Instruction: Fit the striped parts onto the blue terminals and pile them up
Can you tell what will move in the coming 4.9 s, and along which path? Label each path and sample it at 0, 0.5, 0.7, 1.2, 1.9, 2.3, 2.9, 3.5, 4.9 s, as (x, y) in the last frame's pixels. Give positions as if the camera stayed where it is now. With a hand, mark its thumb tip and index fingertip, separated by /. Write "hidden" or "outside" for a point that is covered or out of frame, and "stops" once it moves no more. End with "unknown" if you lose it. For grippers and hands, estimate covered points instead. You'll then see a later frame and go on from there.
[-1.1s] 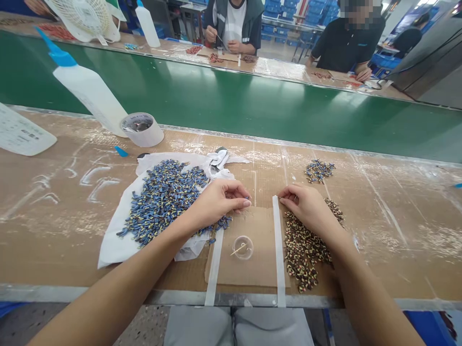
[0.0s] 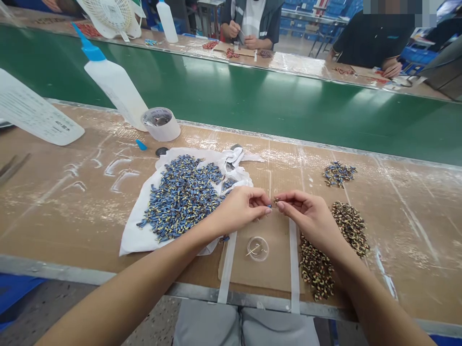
small brown and yellow striped part: (276, 202) (273, 205) (273, 204) (275, 203) (274, 212) (278, 202) (278, 198) (277, 200) (271, 210)
left hand: (270, 211)/(272, 211) (270, 211)/(271, 213) (268, 209)/(270, 213) (266, 206)/(264, 210) (268, 215)/(264, 220) (271, 206)/(268, 210) (269, 204)/(268, 209) (270, 204)/(268, 208) (265, 213)/(262, 217)
right hand: (278, 204)/(275, 202) (276, 208)/(271, 207) (276, 207)/(272, 207) (275, 208)/(272, 207) (273, 216)/(273, 219) (278, 206)/(275, 205) (280, 202)/(275, 196) (278, 205)/(276, 202) (273, 213)/(270, 214)

